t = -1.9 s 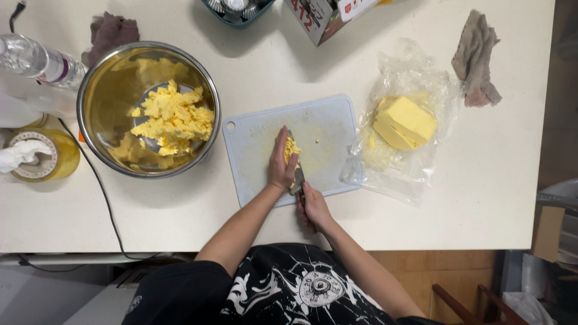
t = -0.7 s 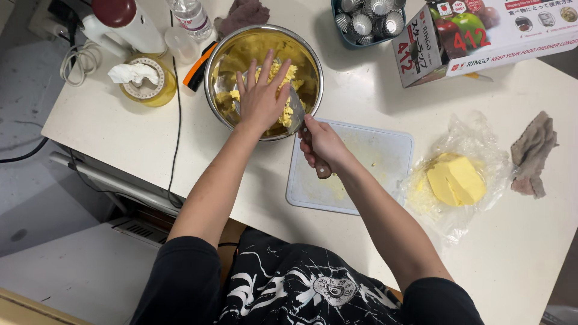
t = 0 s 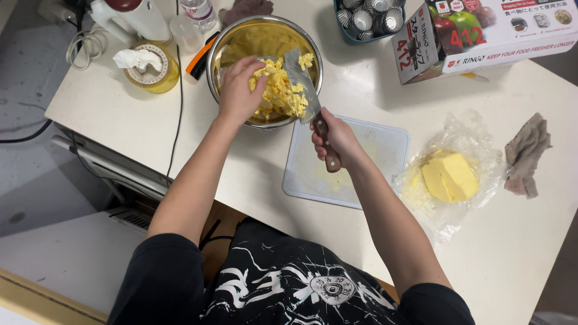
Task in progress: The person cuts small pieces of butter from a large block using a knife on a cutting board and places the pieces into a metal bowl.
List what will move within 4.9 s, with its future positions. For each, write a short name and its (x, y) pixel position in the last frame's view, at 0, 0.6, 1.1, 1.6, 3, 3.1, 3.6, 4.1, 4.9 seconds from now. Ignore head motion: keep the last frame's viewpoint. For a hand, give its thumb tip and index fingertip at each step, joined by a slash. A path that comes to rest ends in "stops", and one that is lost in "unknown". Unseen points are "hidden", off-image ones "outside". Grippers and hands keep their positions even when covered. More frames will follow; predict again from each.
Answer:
cleaver with wooden handle: (311, 107) (301, 97) (299, 94) (297, 89) (307, 119) (307, 118) (301, 124) (310, 143) (372, 196)
heap of chopped butter: (286, 88) (275, 84) (278, 82) (276, 82) (277, 94) stops
left hand: (264, 78)/(263, 66) (256, 89)/(256, 85) (266, 95)/(284, 72) (260, 101)/(282, 87) (267, 79)/(246, 43) (263, 83)/(247, 57) (291, 102)/(271, 36) (276, 72)/(257, 27) (319, 169)/(317, 169)
right hand: (325, 107)/(315, 129) (312, 100)/(304, 117) (309, 97)/(301, 115) (307, 95)/(296, 112) (323, 125)/(312, 141) (324, 127)/(315, 142) (318, 127)/(309, 144) (326, 145)/(320, 162) (372, 204)/(365, 213)

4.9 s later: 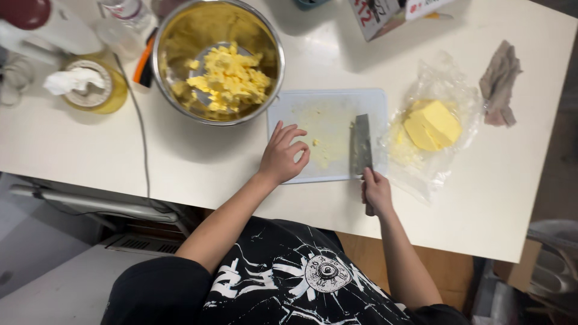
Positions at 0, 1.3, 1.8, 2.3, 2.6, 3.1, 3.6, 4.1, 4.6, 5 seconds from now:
cleaver with wooden handle: (365, 162) (311, 151) (294, 124) (293, 119) (298, 116) (305, 127) (314, 147) (326, 154) (346, 163) (413, 172)
left hand: (306, 151)/(303, 152) (269, 117)/(274, 96) (248, 82)/(248, 63) (271, 116)/(271, 88) (277, 137)/(285, 104) (277, 117)/(280, 84) (243, 65)/(247, 57) (239, 67)/(245, 67) (239, 81)/(237, 79) (310, 181)/(308, 176)
right hand: (367, 170)/(362, 181) (319, 156)/(315, 172) (301, 132)/(299, 150) (300, 122)/(299, 141) (307, 118)/(304, 137) (317, 128)/(316, 148) (323, 152)/(321, 169) (334, 159)/(330, 174) (353, 169)/(347, 183) (400, 188)/(399, 192)

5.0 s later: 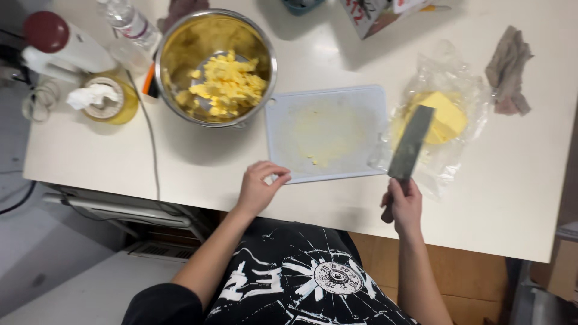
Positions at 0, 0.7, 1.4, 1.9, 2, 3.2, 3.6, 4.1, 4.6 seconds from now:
cleaver with wooden handle: (405, 162) (437, 158) (429, 157) (426, 157) (425, 158) (348, 170) (345, 168) (338, 171) (337, 167)
small slice of butter: hidden hidden (409, 150) (409, 150) (409, 150) (335, 157) (313, 155) (326, 162) (326, 162)
left hand: (290, 177)/(288, 173) (391, 145)/(386, 139) (403, 132)/(394, 146) (396, 134)/(389, 148) (396, 133)/(388, 148) (342, 164)/(331, 150) (317, 165)/(313, 159) (307, 167)/(307, 162) (301, 172)/(302, 166)
right hand: (392, 180)/(392, 185) (453, 167)/(453, 182) (439, 164)/(444, 178) (433, 163)/(441, 177) (431, 163)/(441, 178) (360, 178)/(357, 195) (360, 167)/(348, 187) (347, 176)/(341, 193) (344, 173)/(344, 187)

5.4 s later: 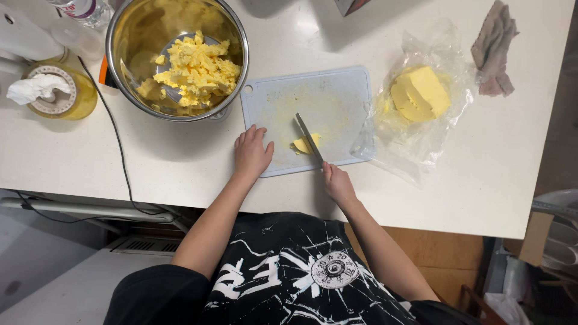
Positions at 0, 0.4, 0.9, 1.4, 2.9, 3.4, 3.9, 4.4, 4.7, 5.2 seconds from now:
cleaver with wooden handle: (316, 153) (316, 157) (306, 156) (305, 156) (309, 148) (319, 144) (318, 139) stops
left hand: (271, 144)/(263, 130) (269, 146)/(262, 132) (269, 146)/(262, 133) (267, 146)/(260, 133) (265, 141)/(258, 126) (302, 168)/(290, 142) (303, 161)/(289, 134) (303, 160)/(294, 133) (305, 155)/(299, 127) (304, 155)/(300, 126)
right hand: (324, 162)/(325, 174) (324, 165)/(326, 178) (314, 163)/(321, 175) (316, 164)/(324, 173) (317, 152)/(327, 160) (321, 144)/(334, 146) (319, 139)/(332, 141) (318, 138)/(331, 139) stops

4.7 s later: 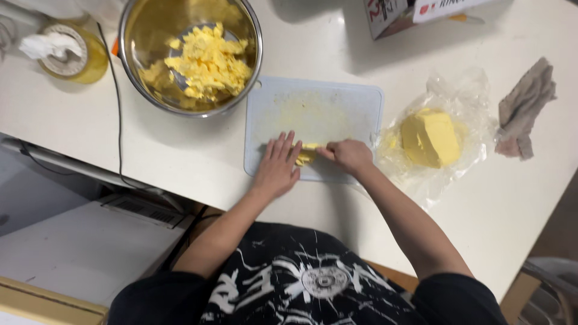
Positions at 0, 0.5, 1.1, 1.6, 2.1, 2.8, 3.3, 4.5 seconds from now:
cleaver with wooden handle: (316, 150) (318, 152) (316, 157) (317, 155) (319, 147) (305, 159) (307, 160) (313, 146)
left hand: (300, 169)/(299, 140) (298, 169)/(300, 140) (297, 176)/(298, 147) (297, 171)/(303, 142) (297, 157)/(307, 132) (286, 165)/(309, 143) (288, 162)/(311, 143) (294, 151)/(317, 130)
right hand: (316, 150)/(328, 155) (319, 151)/(330, 155) (318, 159)/(332, 165) (318, 154)/(332, 162) (321, 147)/(331, 155) (311, 169)/(313, 176) (312, 170)/(312, 177) (319, 161)/(319, 168)

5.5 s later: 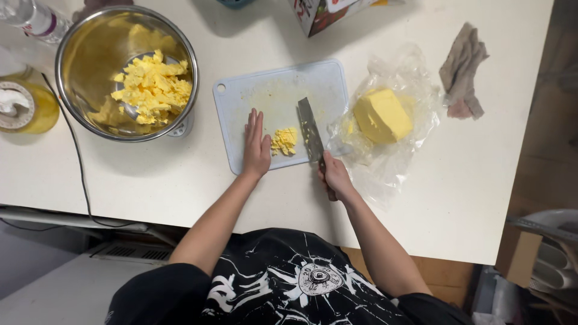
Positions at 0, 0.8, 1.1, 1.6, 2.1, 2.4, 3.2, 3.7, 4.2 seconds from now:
cleaver with wooden handle: (315, 147) (291, 173) (278, 155) (212, 114) (237, 129) (246, 144) (293, 159) (362, 189) (409, 201)
small slice of butter: (284, 142) (284, 139) (254, 123) (155, 74) (179, 97) (194, 121) (174, 101) (315, 153) hidden
left hand: (268, 136)/(260, 112) (284, 143)/(281, 120) (262, 125)/(257, 102) (160, 69)/(133, 32) (205, 108)/(194, 69) (230, 107)/(231, 87) (188, 78)/(193, 66) (313, 145)/(315, 137) (373, 130)/(380, 132)
right hand: (327, 151)/(321, 171) (301, 172)/(294, 193) (292, 153)/(282, 177) (229, 108)/(224, 141) (254, 127)/(249, 156) (262, 138)/(257, 168) (308, 161)/(296, 184) (373, 194)/(357, 206) (419, 208)/(400, 218)

